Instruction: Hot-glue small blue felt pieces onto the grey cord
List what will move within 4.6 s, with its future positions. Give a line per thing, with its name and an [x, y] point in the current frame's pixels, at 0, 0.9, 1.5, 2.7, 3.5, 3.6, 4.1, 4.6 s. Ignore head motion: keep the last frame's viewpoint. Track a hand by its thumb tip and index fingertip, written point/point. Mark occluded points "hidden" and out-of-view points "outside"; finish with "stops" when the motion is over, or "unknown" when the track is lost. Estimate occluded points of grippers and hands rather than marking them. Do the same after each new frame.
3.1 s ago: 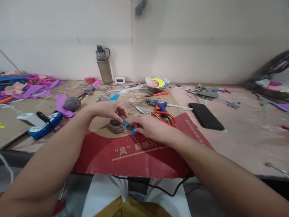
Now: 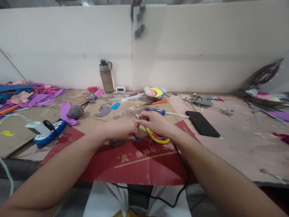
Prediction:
small blue felt piece: [138, 139] [138, 139] [134, 139] hidden [134, 127] [132, 123] [133, 118] [132, 110]
strand of grey cord: [150, 143] hidden hidden [132, 130] [146, 140] [144, 138] [138, 127] [134, 114]
right hand: [138, 121]/[138, 123] [138, 140]/[137, 137] [139, 139]/[139, 140] [141, 131]/[140, 133] [138, 124]/[138, 128] [138, 124]/[137, 125] [134, 123]/[137, 125] [142, 112]/[138, 112]

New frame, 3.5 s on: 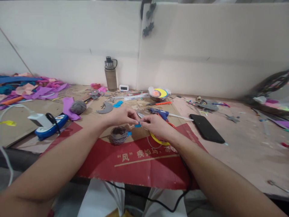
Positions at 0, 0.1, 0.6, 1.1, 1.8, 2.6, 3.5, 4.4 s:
small blue felt piece: [138, 125] [136, 122] [137, 116] [136, 108] [141, 112] [139, 110] [136, 107] [140, 107]
strand of grey cord: [148, 140] [147, 138] [141, 126] [137, 113] [143, 116] [140, 115] [148, 105] [151, 108]
left hand: [137, 124]/[137, 123] [136, 120]/[135, 120] [137, 114]/[134, 114] [137, 106]/[133, 106] [143, 112]/[142, 114] [141, 113]/[137, 117] [138, 109]/[134, 111] [140, 109]/[136, 111]
right hand: [141, 123]/[141, 127] [140, 123]/[140, 124] [137, 122]/[140, 125] [146, 111]/[142, 111] [145, 114]/[144, 113] [142, 114]/[142, 118] [163, 105]/[162, 107] [165, 116]/[166, 118]

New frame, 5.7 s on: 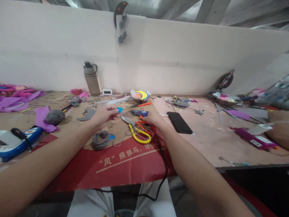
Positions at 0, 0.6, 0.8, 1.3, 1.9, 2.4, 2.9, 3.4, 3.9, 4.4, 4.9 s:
small blue felt piece: [120, 110] [114, 108] [114, 108] [115, 109] stops
blue hot glue gun: [141, 113] [137, 100] [134, 100] [131, 104] [131, 104] [131, 104] [131, 103] [132, 103] [137, 106] [142, 110] [147, 114]
left hand: [121, 110]/[118, 111] [115, 108]/[112, 109] [114, 108]/[112, 109] [115, 109]/[113, 110] [116, 108]/[114, 110] stops
right hand: [142, 119]/[144, 119] [138, 109]/[138, 105] [134, 109]/[134, 107] [132, 111]/[131, 108] [131, 112]/[132, 104] [132, 112]/[132, 108] stops

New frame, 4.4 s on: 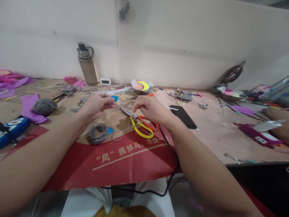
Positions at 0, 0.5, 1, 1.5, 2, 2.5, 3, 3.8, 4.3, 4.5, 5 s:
small blue felt piece: [115, 98] [116, 98] [126, 108] [117, 95] [116, 94] [122, 102] [124, 106] [122, 105] [122, 104] [122, 105] [123, 106]
strand of grey cord: hidden hidden [131, 112] [126, 102] [129, 100] [129, 101] [128, 107] [128, 103] stops
blue hot glue gun: [146, 101] [152, 106] stops
left hand: [115, 99]/[111, 99] [116, 99]/[113, 98] [126, 109]/[125, 107] [118, 98]/[117, 97] [116, 96]/[116, 95] [122, 104]/[122, 103] [123, 106]/[123, 105] [125, 105]/[121, 105] [122, 104]/[122, 104] [123, 105]/[123, 105] [124, 107]/[123, 106]
right hand: [142, 108]/[133, 113] [131, 122]/[131, 125] [130, 103]/[131, 105] [132, 102]/[132, 105] [138, 101]/[138, 103] [140, 104]/[136, 104] [128, 101]/[127, 102] [130, 100]/[130, 100] [135, 104]/[131, 100] [133, 105]/[132, 103] [130, 103]/[129, 104]

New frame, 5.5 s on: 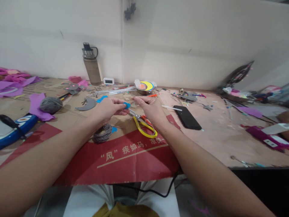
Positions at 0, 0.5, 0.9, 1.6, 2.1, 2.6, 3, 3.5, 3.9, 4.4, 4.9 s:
left hand: [129, 105]/[128, 105] [128, 105]/[127, 105] [130, 106]/[129, 105] [128, 109]/[131, 107] [131, 108]/[129, 109] [132, 108]/[131, 109] [133, 109]/[131, 110] [133, 110]/[132, 111] [130, 108]/[130, 111] [132, 109]/[132, 108] [129, 107]/[128, 109]
right hand: [134, 98]/[131, 99] [135, 100]/[132, 104] [134, 106]/[133, 111] [134, 106]/[134, 112] [134, 106]/[129, 105] [132, 106]/[131, 107] [132, 107]/[131, 108] [131, 107]/[132, 109] [130, 109]/[129, 107] [132, 107]/[134, 108] [131, 108]/[130, 105]

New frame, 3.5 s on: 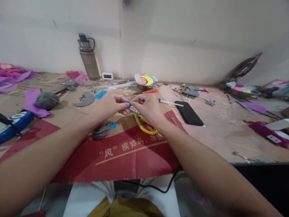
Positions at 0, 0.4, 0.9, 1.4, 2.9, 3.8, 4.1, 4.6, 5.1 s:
small blue felt piece: [128, 105] [126, 104] [128, 103] [126, 102] hidden [122, 98] [118, 93] [116, 93] [115, 93]
strand of grey cord: hidden hidden hidden hidden [114, 75] [133, 142] [129, 140] [128, 139] [125, 139]
blue hot glue gun: [159, 101] [159, 101] [159, 101] [159, 101] [159, 101] [159, 101] [149, 99] [151, 95] [148, 81]
right hand: [130, 102]/[131, 105] [129, 104]/[128, 103] [131, 102]/[133, 104] [130, 103]/[129, 100] [139, 71]/[138, 82] [126, 94]/[127, 93] [148, 100]/[153, 101] [152, 99]/[153, 97] [145, 95]/[145, 92]

